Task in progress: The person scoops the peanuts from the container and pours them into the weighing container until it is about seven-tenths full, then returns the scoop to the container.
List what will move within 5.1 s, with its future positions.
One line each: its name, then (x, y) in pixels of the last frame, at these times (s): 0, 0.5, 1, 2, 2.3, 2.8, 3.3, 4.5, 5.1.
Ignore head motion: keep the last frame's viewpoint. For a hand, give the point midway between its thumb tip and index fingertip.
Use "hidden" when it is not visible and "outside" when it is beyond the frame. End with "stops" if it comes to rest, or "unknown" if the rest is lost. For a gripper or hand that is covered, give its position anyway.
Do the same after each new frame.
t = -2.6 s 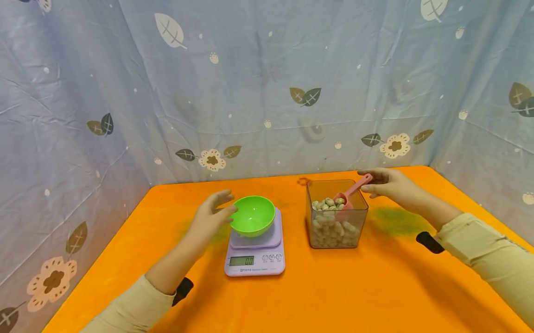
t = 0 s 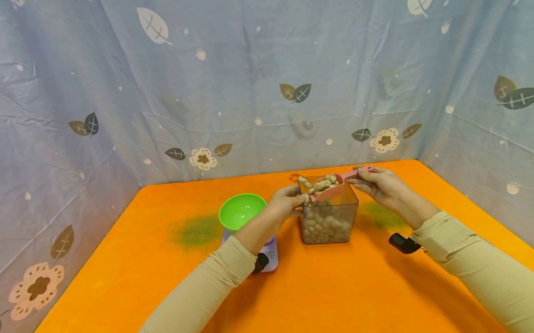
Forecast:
pink plastic scoop: (335, 187) (347, 180) (340, 173) (308, 172) (296, 177) (282, 185) (271, 189) (332, 164) (345, 181)
scoopful of peanuts: (324, 184) (333, 177) (328, 171) (293, 171) (282, 176) (269, 186) (252, 202) (239, 220) (239, 220)
left hand: (306, 190) (304, 189) (283, 190) (215, 197) (216, 209) (221, 214) (221, 214) (209, 198) (259, 198)
right hand: (359, 171) (374, 165) (370, 158) (332, 159) (320, 162) (302, 169) (283, 171) (361, 148) (364, 160)

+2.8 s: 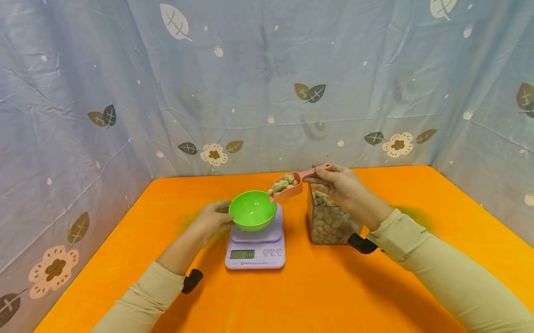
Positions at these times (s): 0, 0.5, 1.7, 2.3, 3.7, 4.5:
pink plastic scoop: (295, 184) (284, 187) (347, 165) (359, 182) (346, 193) (341, 198)
scoopful of peanuts: (282, 184) (264, 199) (251, 216) stops
left hand: (232, 210) (232, 210) (222, 193) (272, 195) (316, 194) (316, 193)
right hand: (316, 169) (296, 170) (378, 150) (379, 162) (344, 186) (342, 184)

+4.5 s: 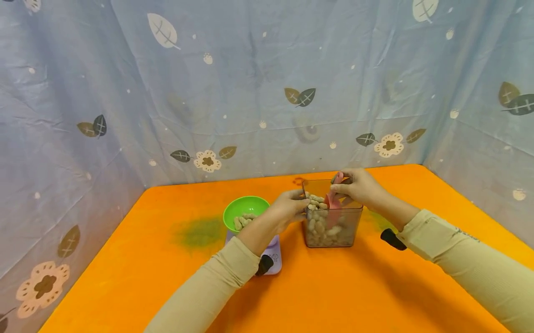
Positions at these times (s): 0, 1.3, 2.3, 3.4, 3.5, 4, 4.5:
pink plastic scoop: (334, 200) (332, 191) (346, 182) (319, 173) (315, 174) (299, 180) (287, 186)
scoopful of peanuts: hidden (318, 197) (330, 184) (302, 176) (298, 177) (285, 182) (274, 190)
left hand: (309, 196) (309, 195) (307, 195) (241, 189) (238, 190) (226, 198) (225, 212)
right hand: (334, 186) (350, 176) (373, 168) (343, 161) (340, 161) (324, 166) (309, 171)

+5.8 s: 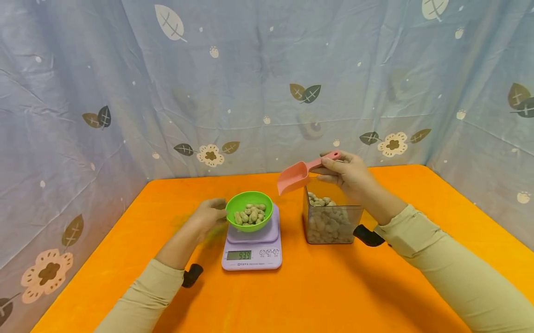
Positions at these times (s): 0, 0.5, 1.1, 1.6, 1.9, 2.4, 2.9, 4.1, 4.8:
pink plastic scoop: (298, 174) (330, 169) (346, 183) (343, 192) (334, 191) (331, 191) (326, 189) (343, 175) (323, 174)
scoopful of peanuts: hidden hidden hidden hidden hidden hidden (316, 196) (328, 177) (308, 175)
left hand: (226, 207) (223, 192) (280, 195) (309, 192) (312, 194) (313, 193) (314, 194) (299, 190) (250, 182)
right hand: (323, 156) (360, 154) (367, 164) (345, 175) (338, 177) (335, 177) (333, 177) (367, 162) (347, 160)

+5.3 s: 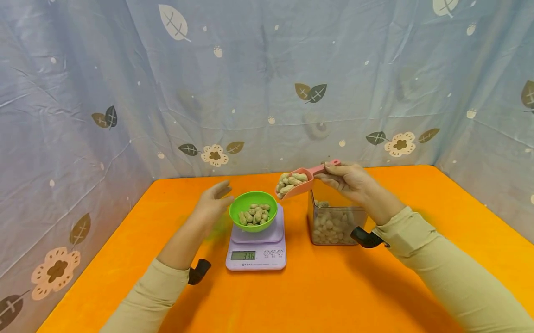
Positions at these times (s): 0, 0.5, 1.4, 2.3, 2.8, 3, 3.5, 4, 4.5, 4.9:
pink plastic scoop: (303, 181) (279, 195) (300, 182) (345, 178) (347, 195) (340, 197) (336, 198) (334, 193) (344, 189) (339, 189)
scoopful of peanuts: (290, 182) (268, 199) (257, 216) hidden hidden hidden hidden hidden hidden hidden
left hand: (231, 190) (232, 210) (229, 208) (248, 195) (286, 200) (296, 201) (315, 197) (318, 197) (312, 196) (299, 195)
right hand: (326, 165) (295, 175) (324, 164) (374, 161) (361, 178) (353, 181) (348, 183) (353, 177) (371, 174) (365, 174)

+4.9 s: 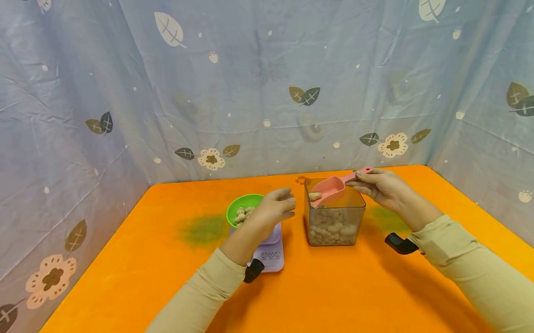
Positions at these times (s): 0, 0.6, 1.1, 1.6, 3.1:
pink plastic scoop: (333, 188) (334, 181) (311, 178) (287, 187) (335, 187)
peanut in shell: (315, 196) (315, 186) (292, 185) (272, 194) hidden
left hand: (294, 195) (266, 192) (232, 193) (228, 209) (228, 213)
right hand: (358, 172) (362, 169) (338, 165) (310, 172) (362, 171)

